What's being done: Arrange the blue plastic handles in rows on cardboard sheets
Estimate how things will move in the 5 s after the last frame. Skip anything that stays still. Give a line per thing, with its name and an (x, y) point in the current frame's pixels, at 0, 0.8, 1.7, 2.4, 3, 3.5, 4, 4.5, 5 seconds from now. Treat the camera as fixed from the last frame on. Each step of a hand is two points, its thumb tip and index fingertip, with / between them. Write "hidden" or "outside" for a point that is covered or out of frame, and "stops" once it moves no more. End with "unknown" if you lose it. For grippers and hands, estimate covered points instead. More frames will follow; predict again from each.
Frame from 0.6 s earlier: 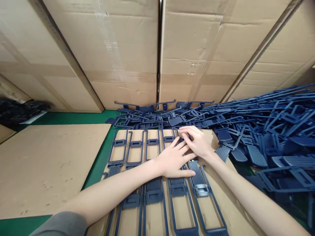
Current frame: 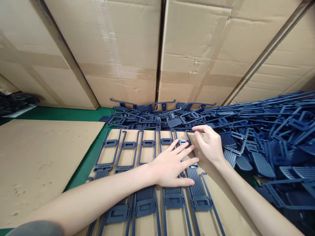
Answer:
blue plastic handle: hidden (196, 129) (200, 131) (223, 167) (211, 164) (208, 161) (205, 158) stops
right hand: (198, 132)/(194, 130) (207, 136)/(196, 133) (205, 130)/(202, 132) (229, 126)/(219, 121) (210, 143)/(205, 137) (205, 145)/(201, 144) (203, 141)/(198, 139) (202, 141)/(195, 140) (229, 147)/(218, 136)

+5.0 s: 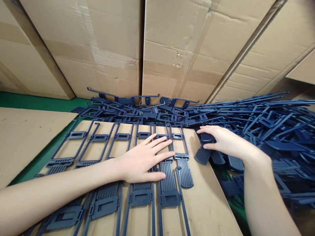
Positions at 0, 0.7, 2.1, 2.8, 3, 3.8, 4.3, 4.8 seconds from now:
blue plastic handle: hidden hidden (159, 114) (176, 109) (185, 198) outside outside outside
blue plastic handle: (207, 137) (215, 122) hidden hidden hidden (210, 131) stops
blue plastic handle: (173, 221) (173, 221) (173, 221) (173, 221) (173, 221) (173, 221) outside (176, 235)
left hand: (166, 178)/(176, 155) (165, 179)/(176, 155) (165, 181)/(173, 156) (165, 178)/(173, 155) (165, 178)/(174, 155) (165, 171)/(173, 155) (163, 169)/(174, 162) (161, 161)/(162, 166)
right hand: (205, 144)/(197, 133) (215, 123)/(210, 121) (156, 121)/(156, 113) (171, 119)/(170, 105) (194, 232)/(164, 186) outside (183, 205)/(175, 204) (180, 200)/(178, 185)

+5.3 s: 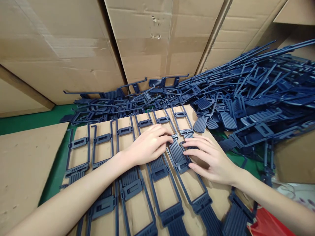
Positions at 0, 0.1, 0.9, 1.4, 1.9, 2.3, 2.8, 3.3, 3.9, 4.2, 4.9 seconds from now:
blue plastic handle: (243, 205) (243, 205) (243, 205) (258, 206) (261, 213) (258, 208) (252, 198) (253, 200) (257, 188) (223, 185) (220, 182)
left hand: (166, 142)/(172, 145) (166, 143)/(172, 145) (169, 145)/(172, 145) (166, 144)/(174, 144) (167, 143)/(174, 143) (167, 144)/(174, 143) (166, 144)/(174, 143) (167, 144)/(175, 143) (166, 144)/(177, 145) (170, 147)/(175, 145) (174, 164)/(182, 156)
right hand: (191, 164)/(185, 155) (191, 163)/(186, 156) (192, 161)/(186, 154) (292, 194)/(264, 178) (265, 185)/(254, 186) (251, 173)/(245, 173) (238, 166)/(235, 160) (247, 171)/(239, 168) (239, 141)/(226, 146) (198, 139)/(191, 139) (211, 162)/(201, 160)

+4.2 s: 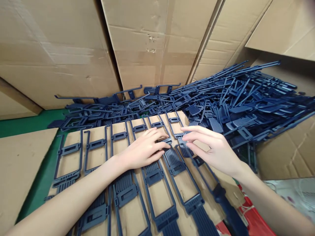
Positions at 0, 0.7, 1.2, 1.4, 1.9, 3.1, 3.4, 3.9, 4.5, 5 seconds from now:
blue plastic handle: (213, 184) (211, 183) (207, 181) (207, 180) (208, 181) (206, 180) (206, 180) (206, 180) (205, 181) (203, 181)
left hand: (165, 151)/(170, 149) (169, 167)/(176, 159) (171, 171)/(181, 160) (172, 176)/(180, 163) (169, 174)/(178, 163) stops
right hand: (190, 142)/(184, 143) (203, 164)/(194, 163) (198, 161)/(189, 163) (199, 161)/(191, 162) (200, 160)/(190, 161) (197, 161)/(188, 161) (195, 162)/(186, 154) (194, 156)/(187, 153) (188, 149)/(185, 150) (183, 124)/(177, 123)

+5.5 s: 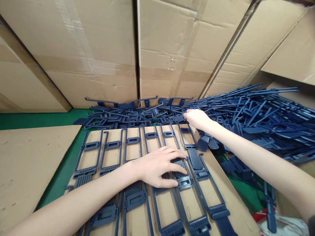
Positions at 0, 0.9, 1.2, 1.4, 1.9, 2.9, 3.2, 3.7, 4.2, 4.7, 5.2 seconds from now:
blue plastic handle: (206, 123) (206, 123) (206, 123) (206, 123) (206, 123) (206, 123) (206, 123) (205, 124) (208, 123) (203, 120) (228, 107)
right hand: (188, 118)/(186, 119) (186, 123)/(184, 122) (185, 123)/(184, 122) (185, 124)/(183, 124) (197, 125)/(194, 124) (226, 179)/(221, 182) (217, 146)/(212, 142) (210, 126)/(201, 126) (214, 126)/(207, 125) (201, 120)/(199, 118) (219, 106)/(226, 105)

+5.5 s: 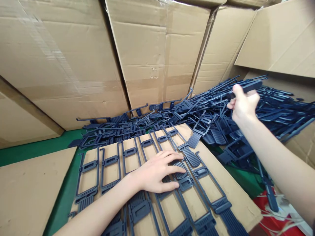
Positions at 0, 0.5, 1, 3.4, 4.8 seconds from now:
blue plastic handle: (236, 93) (231, 109) (229, 128) hidden (175, 133)
blue plastic handle: (194, 139) (194, 139) (220, 150) (220, 136) hidden
right hand: (233, 84)/(240, 90) (218, 111)/(228, 107) (224, 131)/(230, 131) unknown

